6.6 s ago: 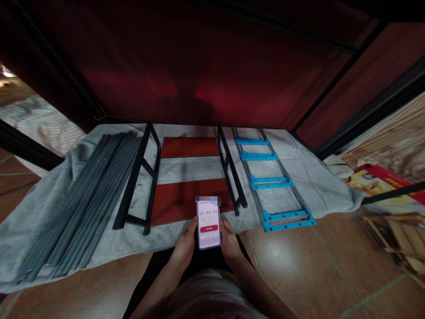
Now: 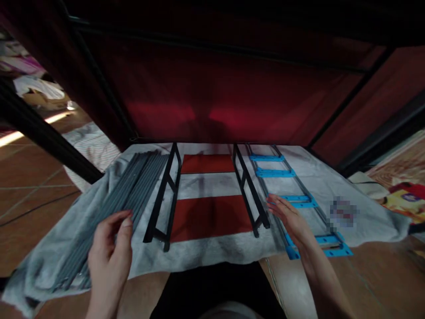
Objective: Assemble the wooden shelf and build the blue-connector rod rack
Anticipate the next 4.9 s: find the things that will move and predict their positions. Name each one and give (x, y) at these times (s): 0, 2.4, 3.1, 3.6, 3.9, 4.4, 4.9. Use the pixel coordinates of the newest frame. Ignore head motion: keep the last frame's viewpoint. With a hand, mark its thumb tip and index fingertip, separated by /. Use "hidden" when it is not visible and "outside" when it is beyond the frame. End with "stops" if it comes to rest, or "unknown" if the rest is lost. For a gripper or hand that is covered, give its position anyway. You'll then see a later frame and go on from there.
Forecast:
red-brown wooden shelf board: (210, 217) (207, 223) (207, 224) (211, 223) (212, 224) (213, 234) (212, 233)
left hand: (134, 221)/(133, 214) (159, 216)/(163, 215) (161, 219)/(161, 213) unknown
right hand: (277, 201)/(272, 198) (208, 210)/(207, 209) (213, 216)/(205, 206) (233, 215)/(230, 206) (238, 218)/(234, 212) (239, 231)/(234, 228) (238, 228)/(238, 229)

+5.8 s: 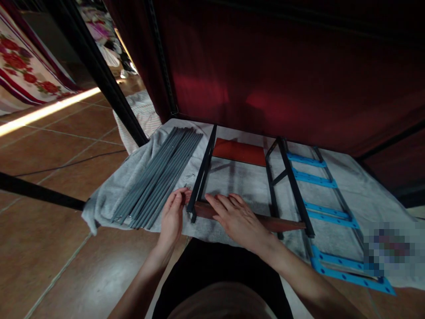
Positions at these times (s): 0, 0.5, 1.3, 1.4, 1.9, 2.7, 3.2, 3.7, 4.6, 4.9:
red-brown wooden shelf board: (247, 219) (245, 221) (242, 222) (240, 221) (232, 224) (236, 221) (228, 220) (225, 219) (227, 221) (233, 220)
left hand: (180, 194)/(186, 191) (189, 201)/(193, 199) (179, 198)/(181, 200) (173, 202)/(176, 205) (175, 207)/(183, 209) (176, 203)/(180, 206) (175, 203)/(179, 206) (175, 203)/(179, 207) (181, 205)/(185, 207) (183, 203)/(188, 204)
right hand: (219, 215)/(206, 197) (206, 213)/(184, 199) (202, 212)/(186, 200) (201, 213)/(186, 200) (201, 214)/(186, 198) (201, 215)/(189, 194) (202, 210)/(188, 195) (204, 211)/(193, 195) (203, 212)/(195, 194) (203, 210)/(197, 206)

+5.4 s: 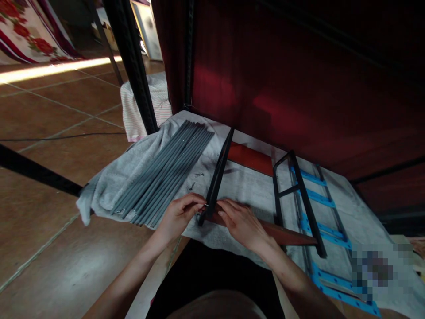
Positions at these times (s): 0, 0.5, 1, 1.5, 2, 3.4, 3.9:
red-brown wooden shelf board: (262, 230) (263, 230) (264, 230) (264, 230) (261, 231) (255, 232) (249, 232)
left hand: (204, 206)/(206, 208) (203, 204)/(204, 205) (206, 204)/(207, 206) (205, 206)/(204, 206) (205, 206)/(209, 204) (202, 212)/(220, 207) (203, 210)/(221, 208)

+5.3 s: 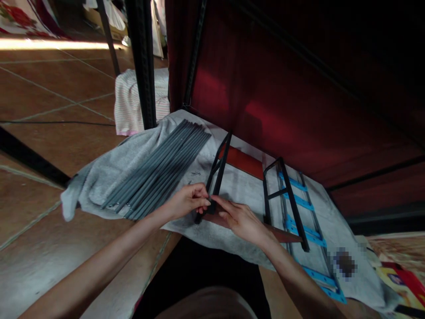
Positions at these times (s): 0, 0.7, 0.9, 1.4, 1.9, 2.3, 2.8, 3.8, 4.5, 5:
red-brown wooden shelf board: (251, 227) (260, 228) (262, 229) (263, 228) (264, 229) (263, 229) (261, 229) (255, 229) (246, 232) (249, 230)
left hand: (212, 204)/(205, 201) (209, 209)/(209, 204) (209, 203)/(205, 206) (208, 203)/(208, 204) (211, 206)/(211, 201) (211, 203)/(208, 203) (214, 202)/(209, 202) (210, 203)/(209, 205) (209, 204)/(211, 207) (207, 204)/(210, 208)
right hand: (222, 214)/(210, 197) (221, 212)/(210, 199) (222, 213)/(211, 198) (222, 213)/(211, 198) (222, 213)/(211, 198) (221, 214)/(212, 197) (223, 213)/(214, 208) (223, 212)/(213, 204) (222, 214)/(215, 205) (223, 214)/(217, 202)

